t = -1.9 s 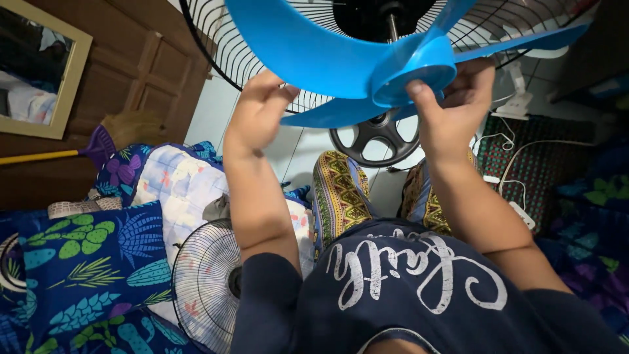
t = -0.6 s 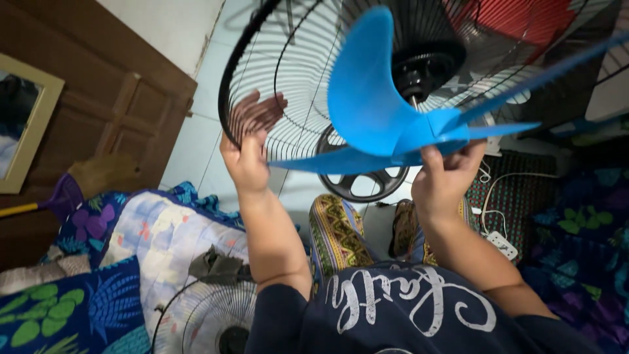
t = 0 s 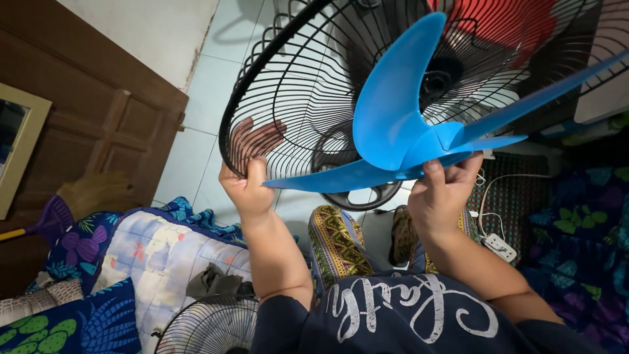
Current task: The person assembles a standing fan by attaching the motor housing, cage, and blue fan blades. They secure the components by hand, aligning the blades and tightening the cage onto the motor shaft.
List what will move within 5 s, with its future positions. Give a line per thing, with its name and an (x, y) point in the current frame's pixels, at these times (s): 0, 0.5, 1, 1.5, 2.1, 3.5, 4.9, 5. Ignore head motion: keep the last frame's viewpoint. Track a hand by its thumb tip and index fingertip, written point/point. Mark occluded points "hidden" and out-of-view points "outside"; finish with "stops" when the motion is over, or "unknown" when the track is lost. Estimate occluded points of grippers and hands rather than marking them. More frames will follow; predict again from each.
blue fan blade: (432, 149) (435, 142) (423, 138) (399, 110) (399, 110) (395, 166) stops
black standing fan with rear cage: (428, 79) (432, 83) (429, 83) (402, 56) (395, 61) (381, 99) (390, 99) (390, 97)
left hand: (257, 157)/(257, 134) (258, 161)/(265, 151) (256, 157)/(251, 136) (253, 143)/(276, 126) (253, 158)/(274, 148) (255, 183)/(274, 180) (214, 196)/(254, 163) (213, 197)/(253, 162)
right hand: (433, 161)/(462, 136) (429, 159)/(457, 131) (436, 162)/(447, 154) (449, 113)/(438, 103) (439, 127)/(429, 117) (383, 191)/(398, 170) (377, 189)/(396, 159) (377, 189)/(395, 159)

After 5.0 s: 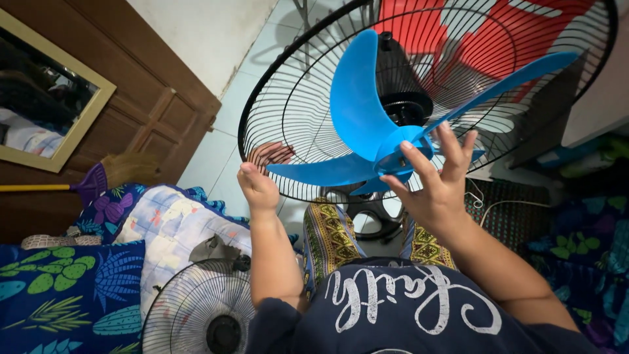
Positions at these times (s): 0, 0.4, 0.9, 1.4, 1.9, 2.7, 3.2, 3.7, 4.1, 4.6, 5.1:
blue fan blade: (403, 150) (381, 136) stops
black round blade cap: (242, 263) (242, 263) (242, 263) (242, 263) (247, 244) (256, 214) (245, 243) (303, 241) (381, 226) (373, 228) (373, 225)
left hand: (242, 165)/(277, 146) (222, 198)/(229, 150) (237, 235)/(228, 220) (252, 236)/(248, 233) (293, 219)/(293, 220) (286, 202)/(280, 188) (295, 232)/(290, 223) (336, 253)/(334, 234) (363, 268)/(370, 253) (373, 248)/(373, 229) (375, 243)/(372, 233)
right hand: (384, 179)/(402, 146) (354, 222)/(350, 214) (297, 218)/(285, 207) (290, 226)/(278, 220) (292, 222)/(284, 219) (298, 210)/(284, 196) (320, 224)/(312, 210) (360, 239)/(360, 223) (396, 239)/(413, 204) (392, 244)/(402, 210) (391, 245)/(407, 210)

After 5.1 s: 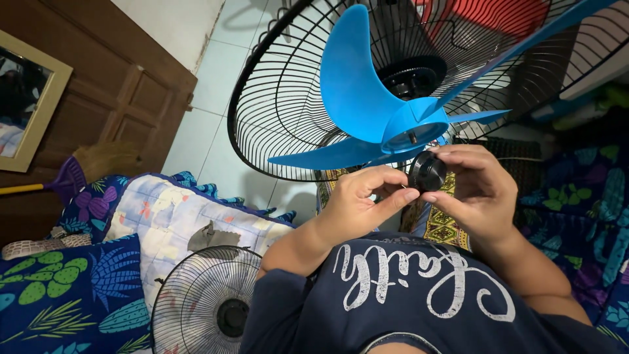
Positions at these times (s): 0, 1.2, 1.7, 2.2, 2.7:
blue fan blade: (414, 126) (423, 118) (431, 111) (438, 101) (439, 103)
black round blade cap: (428, 172) (426, 135) stops
left hand: (412, 196)/(407, 187) (401, 148)/(377, 126) (416, 144)/(391, 129) (409, 130)/(392, 127) (407, 130)/(393, 126)
right hand: (427, 198)/(446, 158) (421, 153)/(434, 132) (415, 154)/(434, 131) (417, 157)/(425, 136) (419, 162)/(404, 149)

